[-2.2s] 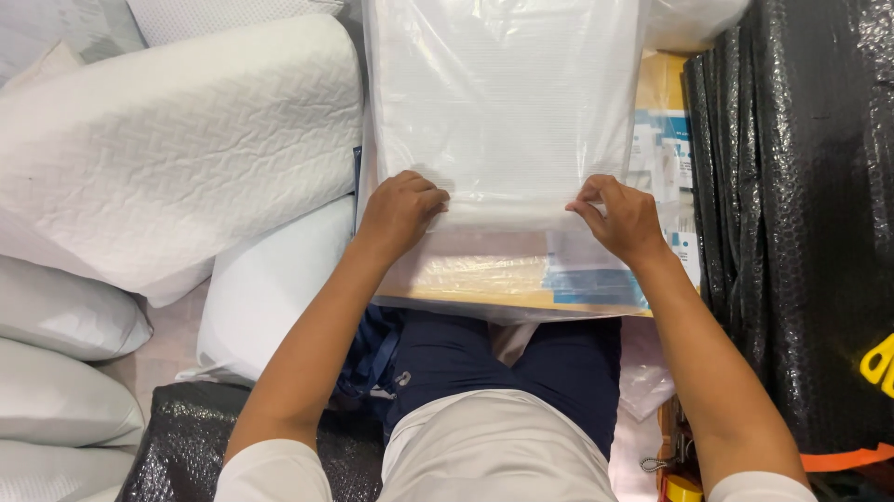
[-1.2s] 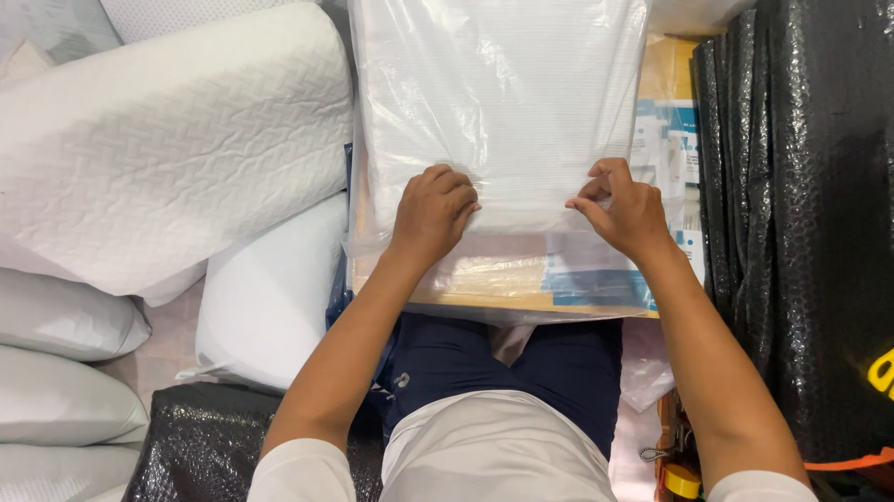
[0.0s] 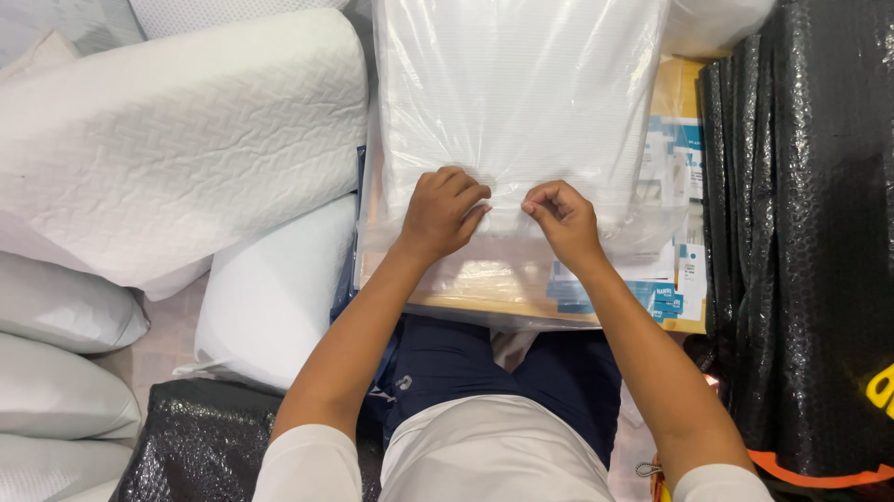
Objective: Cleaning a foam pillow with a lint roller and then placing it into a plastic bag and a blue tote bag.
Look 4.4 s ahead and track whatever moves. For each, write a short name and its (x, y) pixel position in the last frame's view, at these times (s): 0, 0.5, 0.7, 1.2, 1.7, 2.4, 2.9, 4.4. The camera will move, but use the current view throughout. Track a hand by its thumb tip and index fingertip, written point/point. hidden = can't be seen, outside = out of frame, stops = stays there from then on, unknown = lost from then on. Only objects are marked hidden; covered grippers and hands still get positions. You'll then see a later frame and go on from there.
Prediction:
white foam pillow in clear plastic bag: (514, 109) (526, 88) (523, 76) (524, 72) (519, 106) stops
left hand: (485, 205)/(489, 194) (504, 214)/(499, 208) (502, 211)/(493, 213) (500, 210)/(492, 211) (497, 212)/(493, 193) (500, 205)/(493, 203) (494, 204)/(486, 204) (494, 201)/(489, 199)
right hand: (523, 206)/(530, 206) (507, 211)/(515, 208) (507, 209)/(514, 207) (507, 207)/(508, 202) (537, 198)/(544, 184) (543, 212)/(545, 190) (546, 210)/(551, 187) (537, 201)/(543, 195)

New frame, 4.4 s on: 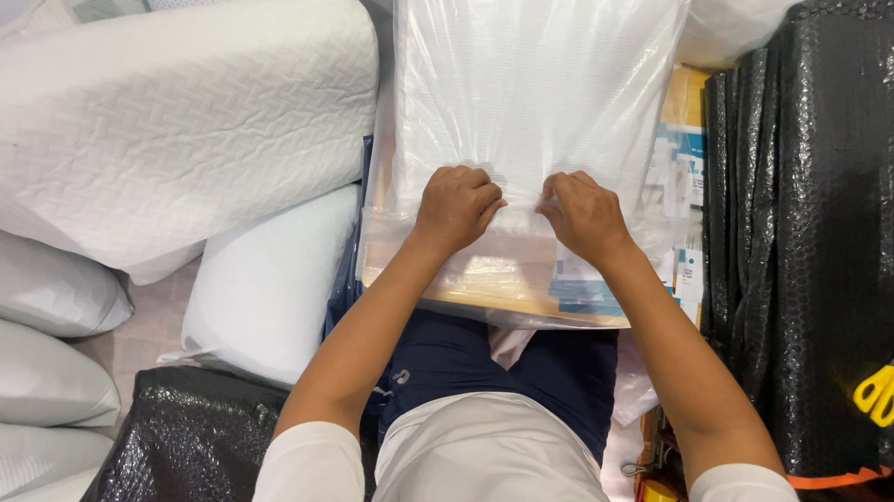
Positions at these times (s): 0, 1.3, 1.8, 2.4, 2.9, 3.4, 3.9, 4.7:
white foam pillow in clear plastic bag: (531, 105) (533, 102) (534, 99) (533, 96) (534, 91) (534, 93) (532, 89) (534, 83)
right hand: (543, 202)/(549, 196) (545, 196)/(559, 182) (535, 212)/(537, 209) (534, 197)/(532, 192) (532, 189)/(532, 182) (534, 191)/(529, 177) (532, 191)/(527, 173) (537, 138)/(555, 137)

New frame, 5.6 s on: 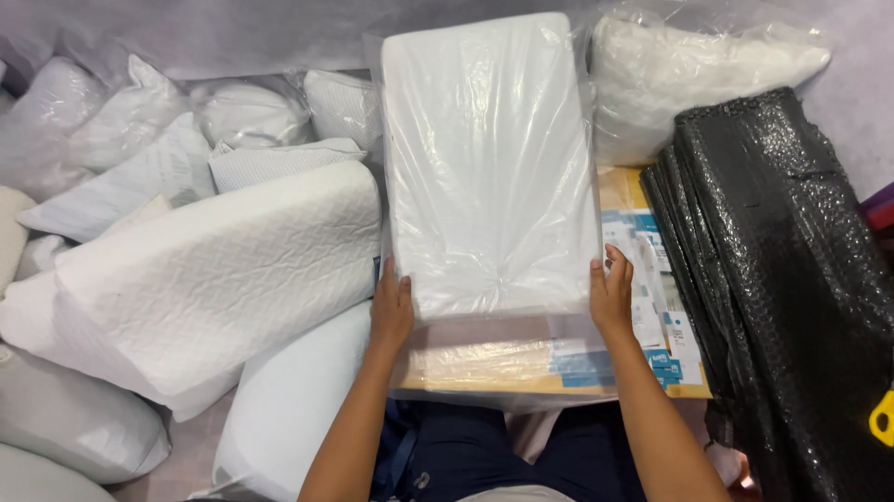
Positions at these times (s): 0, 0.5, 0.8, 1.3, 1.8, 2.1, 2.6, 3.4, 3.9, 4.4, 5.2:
white foam pillow in clear plastic bag: (489, 167) (490, 186) (500, 158) (419, 205) (364, 218) (330, 229) (359, 271) (442, 309) (432, 304) (484, 297) (474, 309)
left hand: (406, 275)/(391, 258) (409, 244)/(391, 235) (435, 251)/(409, 246) (389, 189)/(355, 147) (295, 227)/(260, 202) (308, 234)/(232, 219) (272, 366)/(217, 289) (274, 325)/(250, 298) (312, 399)/(301, 378) (333, 233)/(307, 206) (405, 359)/(381, 358)
right hand: (595, 259)/(604, 246) (572, 246)/(582, 226) (581, 219)/(605, 150) (470, 242)/(444, 182) (460, 256)/(455, 263) (438, 247)/(439, 260) (476, 310)/(476, 299) (550, 326)/(552, 317) (552, 237)/(561, 237) (642, 387)/(638, 381) (564, 234)/(559, 242)

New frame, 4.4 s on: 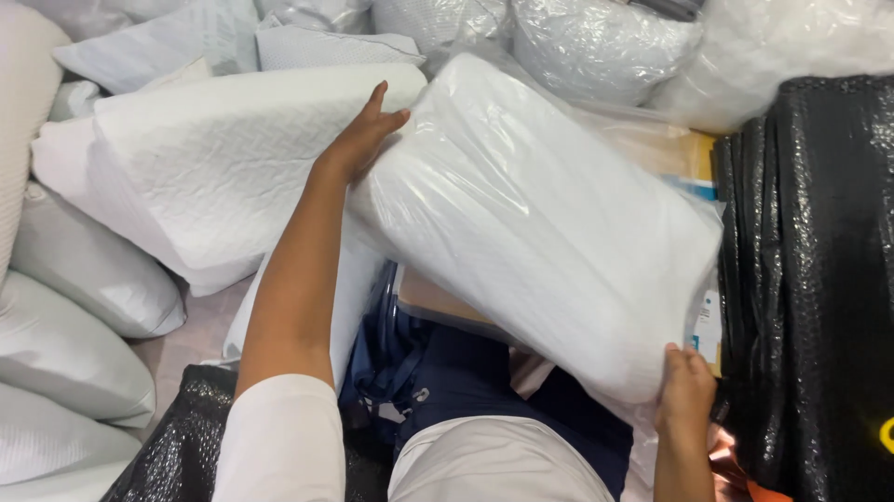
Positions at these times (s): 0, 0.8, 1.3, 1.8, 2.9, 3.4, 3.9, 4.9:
white foam pillow in clear plastic bag: (538, 226) (521, 238) (526, 237) (560, 225) (565, 236) stops
blue tote bag with clear panel: hidden hidden hidden hidden (374, 339) (456, 242) (472, 236) (507, 135)
left hand: (408, 115)/(383, 83) (449, 264)/(421, 261) (437, 222)/(411, 198) (428, 239)/(432, 221) (362, 276)/(369, 272) (345, 304)/(354, 296) (352, 241)/(357, 214) (372, 215)/(347, 179)
right hand: (675, 351)/(671, 345) (642, 180)/(631, 190) (662, 266)/(650, 265) (589, 300)/(609, 271) (374, 320)/(370, 299) (578, 219)/(561, 219) (591, 215)/(593, 195) (676, 47)/outside

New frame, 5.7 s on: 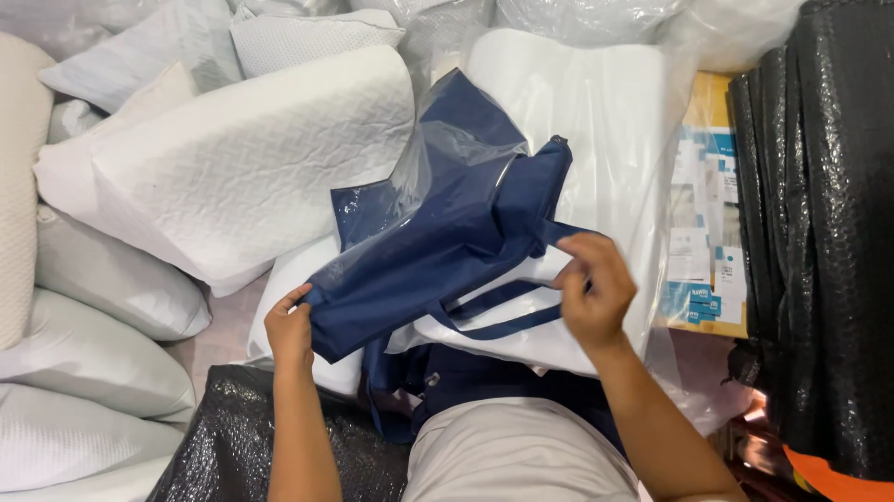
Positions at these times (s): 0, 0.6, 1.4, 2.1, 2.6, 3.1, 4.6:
blue tote bag with clear panel: (440, 223) (466, 197) (485, 202) (473, 187) (488, 179) (473, 176) (465, 193)
left hand: (304, 311)/(304, 286) (301, 310)/(300, 284) (599, 216)/(611, 203) (585, 215)/(573, 218) (499, 248)/(491, 255) (461, 277)/(465, 250) (507, 229)/(493, 228)
right hand: (578, 263)/(559, 245) (599, 117)/(634, 93) (624, 196)/(622, 190) (624, 182)/(606, 202) (658, 128)/(631, 145) (508, 218)/(515, 224) (506, 203)/(511, 216)

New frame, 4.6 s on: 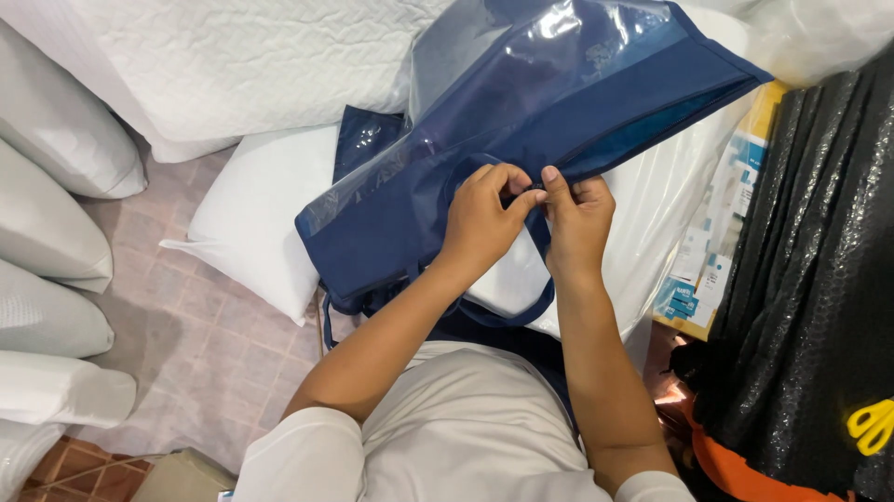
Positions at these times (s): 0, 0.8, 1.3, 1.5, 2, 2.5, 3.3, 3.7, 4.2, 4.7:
blue tote bag with clear panel: (510, 139) (522, 122) (529, 119) (515, 117) (510, 125) (543, 111) (553, 105) (434, 85) (418, 120) (417, 124)
left hand: (542, 196)/(526, 190) (432, 244)/(423, 247) (440, 240)/(433, 248) (426, 247)/(420, 253) (426, 229)/(419, 235) (382, 270)/(376, 261) (427, 94)/(445, 26) (230, 32)/outside (338, 62)/(350, 47) (389, 67)/(424, 32)
right hand: (551, 167)/(551, 183) (621, 88)/(638, 87) (436, 207)/(444, 205) (437, 201)/(440, 210) (440, 199)/(448, 198) (505, 167)/(515, 168) (550, 200)/(581, 147) (522, 139)/(540, 59) (499, 149)/(506, 84) (469, 156)/(474, 104)

